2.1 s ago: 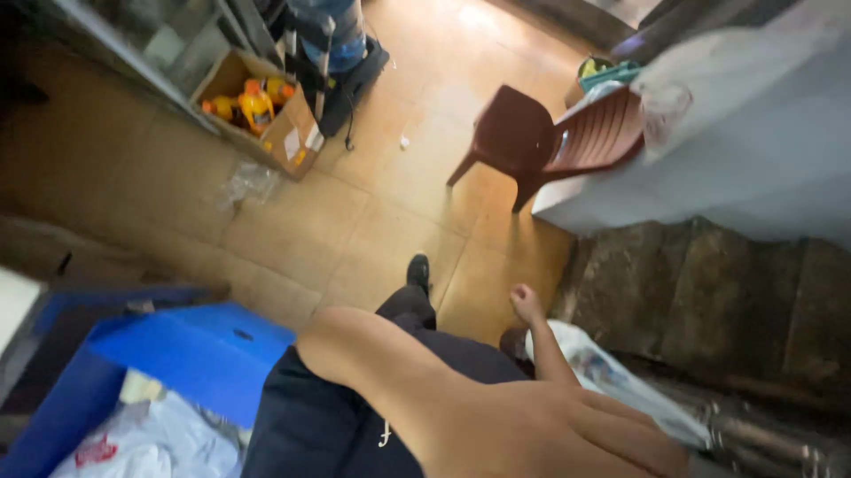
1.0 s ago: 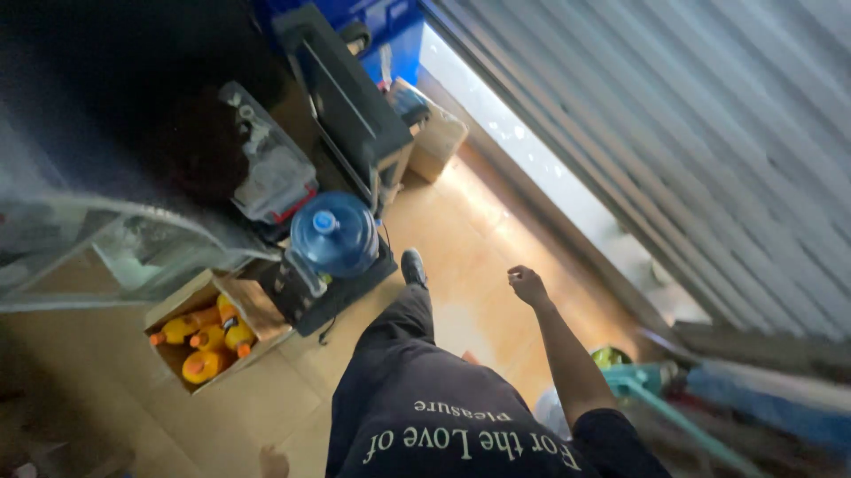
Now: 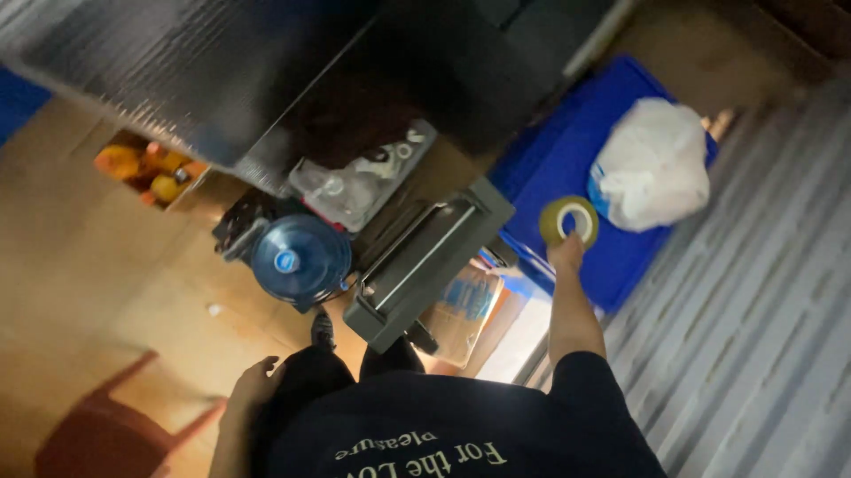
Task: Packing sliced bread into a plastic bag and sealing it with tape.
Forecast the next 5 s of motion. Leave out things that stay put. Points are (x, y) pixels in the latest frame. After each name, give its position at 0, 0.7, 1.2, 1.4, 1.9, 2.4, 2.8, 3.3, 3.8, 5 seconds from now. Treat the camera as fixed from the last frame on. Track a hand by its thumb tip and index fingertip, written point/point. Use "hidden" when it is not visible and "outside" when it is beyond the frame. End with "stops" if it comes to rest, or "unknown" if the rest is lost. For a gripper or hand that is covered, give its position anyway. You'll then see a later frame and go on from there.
roll of yellowish clear packing tape: (569, 223) (378, 237) outside outside outside outside hidden hidden hidden hidden
left hand: (284, 362)/(278, 354) (193, 338)/(189, 313) outside outside outside outside unknown
right hand: (552, 239)/(572, 229) (436, 224)/(423, 203) outside outside outside outside outside unknown

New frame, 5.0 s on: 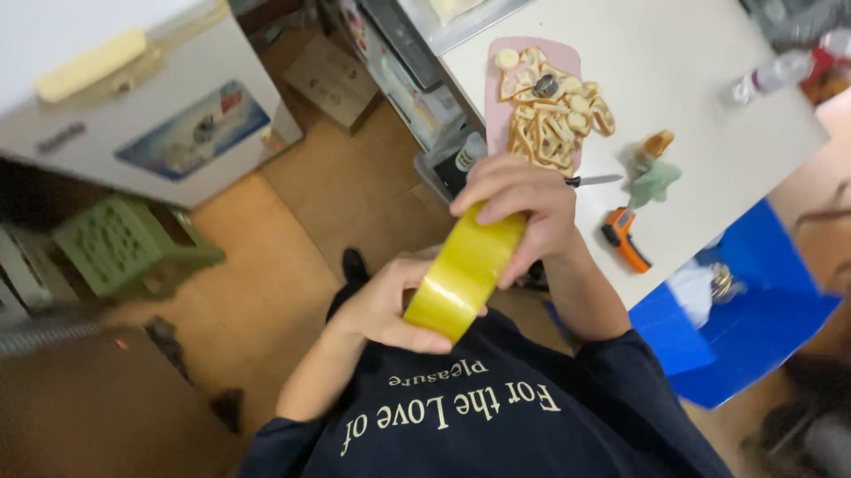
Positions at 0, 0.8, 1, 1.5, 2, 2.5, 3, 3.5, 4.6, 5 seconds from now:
roll of yellowish clear packing tape: (465, 271) outside outside outside outside outside outside outside outside outside
left hand: (447, 346)/(469, 292) (470, 35)/outside outside outside outside outside outside outside outside outside
right hand: (493, 281)/(481, 218) outside outside outside outside outside outside outside outside outside

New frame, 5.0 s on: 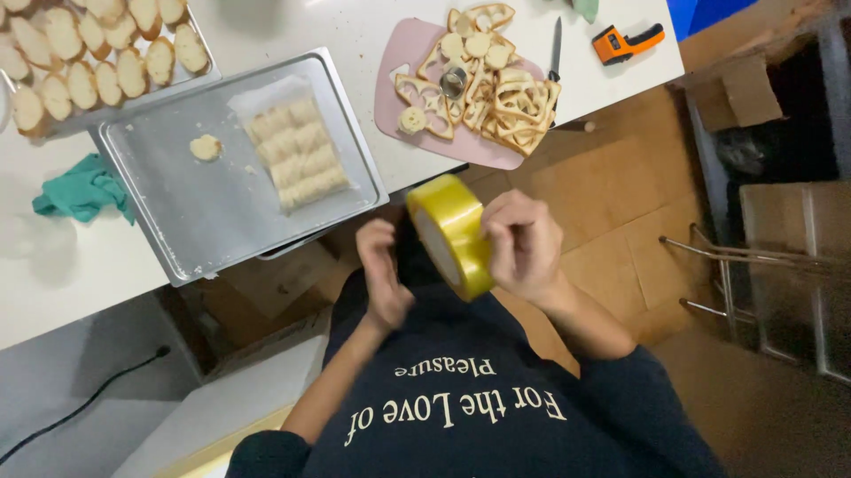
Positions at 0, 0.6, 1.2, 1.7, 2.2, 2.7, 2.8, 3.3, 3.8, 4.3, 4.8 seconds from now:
roll of yellowish clear packing tape: (451, 236) (506, 210) (547, 111) outside outside outside outside outside outside stops
black-handled knife: (555, 62) (555, 62) (555, 62) (555, 62) (560, 70) outside outside outside outside outside outside
strip of clear tape: hidden hidden hidden hidden hidden hidden hidden hidden outside (348, 72) (290, 107)
left hand: (422, 270)/(407, 227) (556, 216)/(522, 158) outside outside outside outside outside outside outside (344, 81)/(353, 75) (269, 125)/(259, 130)
right hand: (491, 223)/(496, 222) (636, 162)/(643, 161) (647, 20)/(649, 16) (548, 90)/(560, 95) (552, 93)/(563, 88) (524, 18)/(522, 10) (500, 2)/(496, 8) outside outside (369, 80)/(324, 61) (311, 91)/(315, 95)

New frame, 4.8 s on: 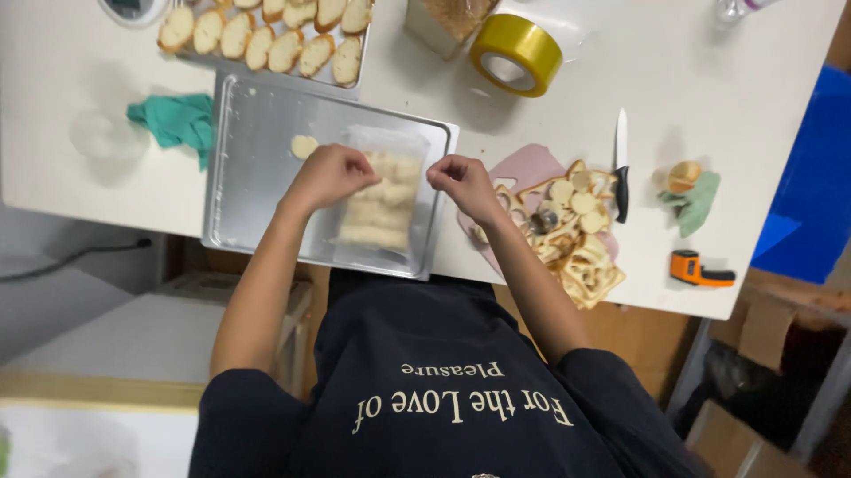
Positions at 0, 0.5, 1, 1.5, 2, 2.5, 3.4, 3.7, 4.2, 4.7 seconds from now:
clear plastic bag of bread rounds: (382, 202) (382, 202) (382, 202) (374, 187) (378, 105) (382, 146) stops
strip of clear tape: (403, 177) (390, 140) (390, 141) (385, 137) (377, 173) (376, 182) (377, 181) stops
left hand: (377, 182)/(365, 178) (363, 128)/(355, 125) (366, 130)/(356, 127) (358, 136)/(351, 133) (333, 181)/(333, 177) (346, 174)/(342, 170) (370, 169)/(344, 155) (354, 164)/(346, 156) (338, 161)/(334, 156) (367, 194)/(348, 153)
right hand: (429, 175)/(429, 177) (420, 143)/(423, 147) (415, 143)/(420, 143) (415, 141)/(423, 140) (414, 184)/(417, 180) (409, 188)/(413, 187) (382, 172)/(420, 158) (404, 175)/(416, 170) (423, 178)/(426, 177) (402, 198)/(427, 170)

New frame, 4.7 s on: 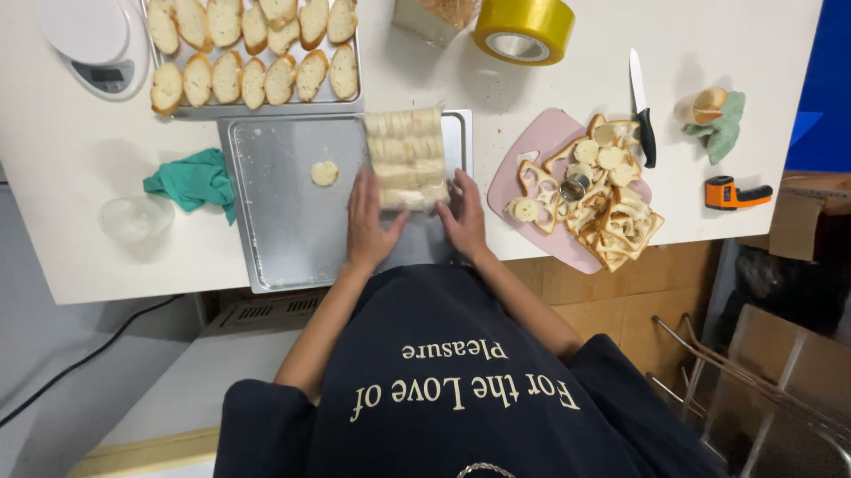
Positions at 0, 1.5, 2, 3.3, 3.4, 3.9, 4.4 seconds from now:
clear plastic bag of bread rounds: (407, 159) (413, 169) (403, 169) (393, 199) (393, 201) (389, 220) (396, 229)
strip of clear tape: (415, 197) (439, 180) hidden (460, 203) (451, 181) (426, 177) (400, 172)
left hand: (403, 209)/(375, 175) (394, 207)/(364, 172) (435, 202)/(454, 179) (391, 148)/(385, 140) (390, 148)/(380, 147) (376, 167)/(374, 167) (389, 176)/(393, 184)
right hand: (436, 204)/(455, 169) (460, 185)/(458, 189) (449, 200)/(456, 202) (471, 190)/(475, 154) (458, 191)/(462, 150) (418, 209)/(406, 173) (406, 182)/(406, 148)

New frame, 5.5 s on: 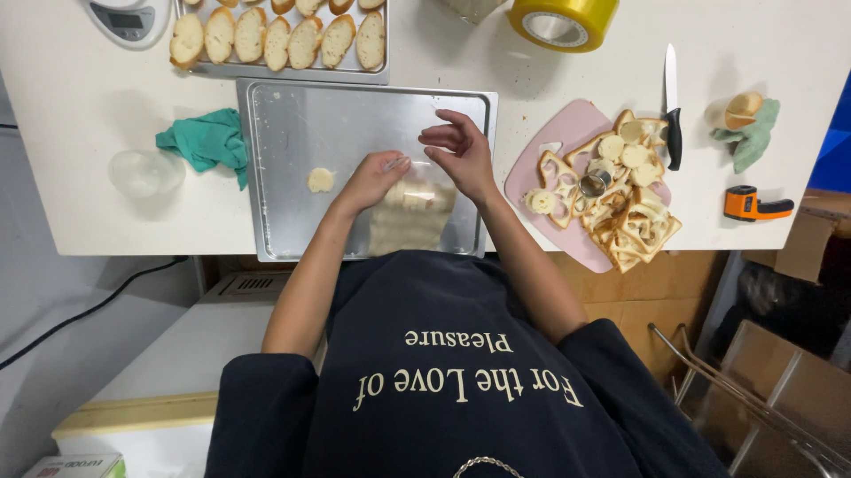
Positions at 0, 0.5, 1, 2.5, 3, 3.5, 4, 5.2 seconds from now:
clear plastic bag of bread rounds: (411, 212) (408, 212) (411, 219) (401, 226) (401, 226) (402, 228) (404, 225) (421, 222)
strip of clear tape: (420, 163) (419, 156) (415, 160) (409, 195) (408, 182) (404, 189) (404, 181) hidden
left hand: (409, 162)/(411, 172) (405, 157)/(411, 174) (415, 192)/(408, 163) (395, 192)/(400, 192) (397, 191)/(402, 190) (396, 193)/(400, 189) (396, 198)/(393, 190) (402, 242)/(410, 211)
right hand: (428, 152)/(436, 114) (423, 161)/(428, 116) (421, 157)/(426, 125) (415, 218)/(413, 164) (413, 214)/(412, 174) (409, 214)/(407, 162) (405, 221)/(408, 154) (406, 194)/(401, 186)

